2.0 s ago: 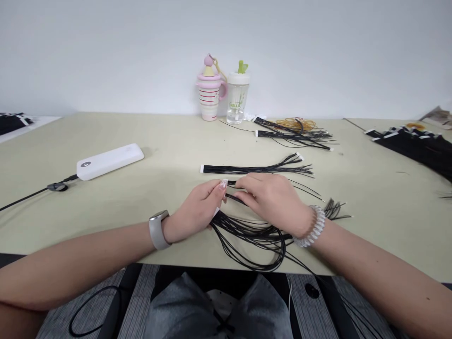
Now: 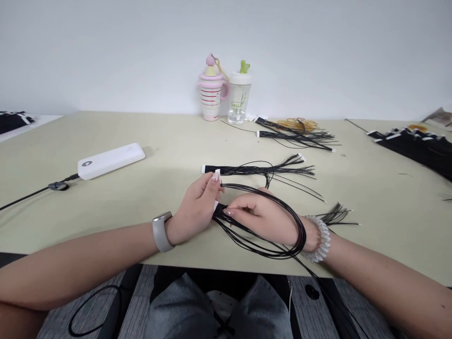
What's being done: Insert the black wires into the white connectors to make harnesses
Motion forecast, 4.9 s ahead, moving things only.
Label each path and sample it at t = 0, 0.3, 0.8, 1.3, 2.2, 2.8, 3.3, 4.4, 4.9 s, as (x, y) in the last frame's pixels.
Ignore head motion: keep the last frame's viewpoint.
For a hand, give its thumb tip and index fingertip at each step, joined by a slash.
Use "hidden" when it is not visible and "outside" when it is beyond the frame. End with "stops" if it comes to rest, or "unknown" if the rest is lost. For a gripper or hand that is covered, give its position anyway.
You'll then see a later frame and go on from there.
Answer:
looped black wire harness with white connectors: (251, 217) (251, 216) (255, 216) (255, 214) (252, 220) (252, 221) (253, 223) (249, 202) (242, 188)
left hand: (218, 175)/(219, 194) (219, 175)/(219, 194) (217, 174)/(214, 196) (219, 175)/(217, 195) (223, 179)/(219, 200) (224, 180)/(221, 200) (226, 182)/(221, 202) (208, 165)/(209, 187) (196, 155)/(202, 180)
right hand: (228, 210)/(239, 224) (238, 213)/(238, 222) (273, 189)/(274, 193) (328, 131)/(328, 121) (246, 184)/(247, 191) (246, 187)/(244, 191) (244, 185)/(244, 189) (255, 184)/(278, 173) (257, 207)/(277, 217)

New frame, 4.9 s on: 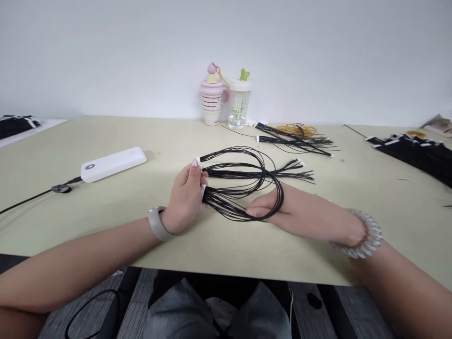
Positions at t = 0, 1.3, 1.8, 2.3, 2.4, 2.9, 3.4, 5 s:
looped black wire harness with white connectors: (242, 192) (253, 211) (253, 207) (252, 208) (252, 208) (252, 225) (251, 231) (241, 195)
left hand: (197, 160)/(202, 183) (215, 177)/(215, 196) (212, 169)/(211, 190) (212, 170)/(211, 192) (212, 171)/(212, 194) (217, 180)/(216, 200) (220, 185)/(218, 206) (196, 160)/(199, 186)
right hand: (255, 211)/(276, 221) (235, 213)/(242, 223) (277, 189)/(279, 195) (377, 116)/(383, 87) (358, 124)/(372, 88) (249, 189)/(244, 193) (246, 194)/(237, 197) (252, 222)/(271, 229)

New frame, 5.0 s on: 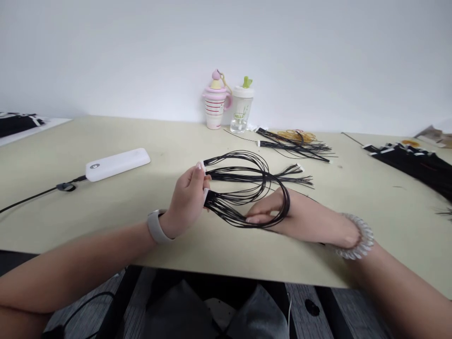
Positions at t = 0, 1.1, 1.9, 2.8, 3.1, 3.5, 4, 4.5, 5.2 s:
looped black wire harness with white connectors: (244, 197) (256, 209) (256, 222) (253, 230) (254, 231) (253, 234) (257, 226) (249, 207) (245, 198)
left hand: (202, 162)/(203, 187) (213, 171)/(213, 194) (218, 179)/(217, 201) (223, 187)/(222, 207) (226, 189)/(223, 208) (227, 193)/(224, 212) (222, 179)/(221, 200) (212, 171)/(212, 192) (206, 162)/(206, 186)
right hand: (255, 223)/(273, 230) (270, 203)/(275, 211) (268, 175)/(270, 180) (245, 192)/(249, 201) (245, 196)/(244, 200) (244, 197)/(243, 202) (252, 197)/(270, 185) (258, 209)/(288, 212) (257, 224)/(259, 234)

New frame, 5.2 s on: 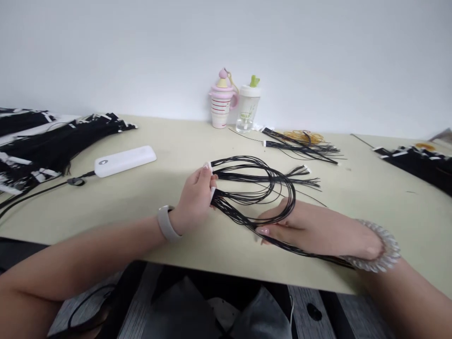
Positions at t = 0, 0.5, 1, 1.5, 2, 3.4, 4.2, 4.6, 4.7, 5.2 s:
looped black wire harness with white connectors: (251, 198) (259, 212) (261, 210) (258, 207) (252, 200) (257, 230) (259, 237) (258, 206) (255, 205) (258, 210)
left hand: (213, 161)/(212, 185) (220, 174)/(220, 195) (219, 177)/(220, 196) (219, 176)/(219, 195) (215, 168)/(215, 188) (226, 180)/(223, 202) (232, 188)/(228, 209) (214, 167)/(214, 191) (214, 166)/(211, 190) (222, 173)/(221, 196)
right hand: (263, 225)/(264, 235) (242, 216)/(255, 230) (238, 219)/(245, 232) (239, 215)/(236, 218) (281, 189)/(278, 193) (257, 192)/(258, 197) (251, 196)/(248, 202) (278, 197)/(315, 201) (276, 212)/(311, 214) (237, 212)/(238, 221)

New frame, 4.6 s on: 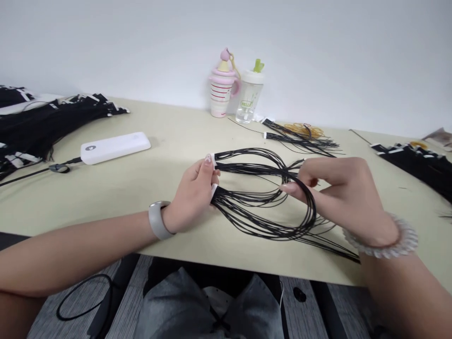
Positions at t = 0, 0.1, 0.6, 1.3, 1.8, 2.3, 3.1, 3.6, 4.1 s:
looped black wire harness with white connectors: (260, 199) (256, 198) (259, 203) (259, 207) (258, 206) (259, 224) (261, 226) (259, 224) (255, 195)
left hand: (213, 156)/(212, 183) (213, 156)/(210, 181) (222, 164)/(220, 188) (223, 165)/(221, 188) (222, 164)/(221, 187) (233, 180)/(229, 200) (235, 183)/(230, 204) (235, 179)/(229, 200) (217, 155)/(215, 178)
right hand: (282, 190)/(321, 195) (279, 206)/(314, 208) (237, 205)/(237, 214) (397, 122)/(412, 99) (400, 121)/(420, 118) (253, 185)/(255, 195) (254, 188)/(254, 197) (250, 184)/(251, 193) (266, 213)/(296, 216)

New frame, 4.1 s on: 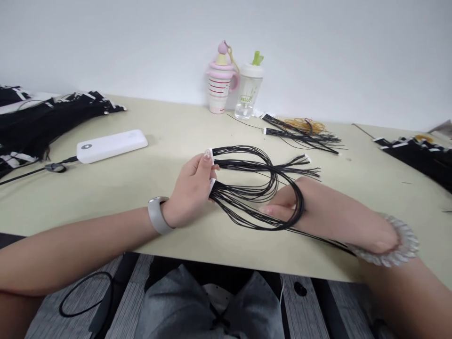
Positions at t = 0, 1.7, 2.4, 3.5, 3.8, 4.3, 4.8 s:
looped black wire harness with white connectors: (253, 192) (258, 198) (255, 216) (256, 227) (255, 227) (254, 224) (255, 229)
left hand: (213, 151)/(212, 176) (219, 159)/(217, 182) (225, 165)/(221, 191) (230, 175)/(227, 198) (232, 176)/(227, 199) (230, 173)/(225, 196) (233, 180)/(227, 203)
right hand: (265, 211)/(295, 214) (268, 189)/(266, 195) (255, 179)/(255, 184) (251, 185)/(246, 187) (251, 188)/(247, 189) (254, 186)/(248, 186) (248, 192)/(246, 192)

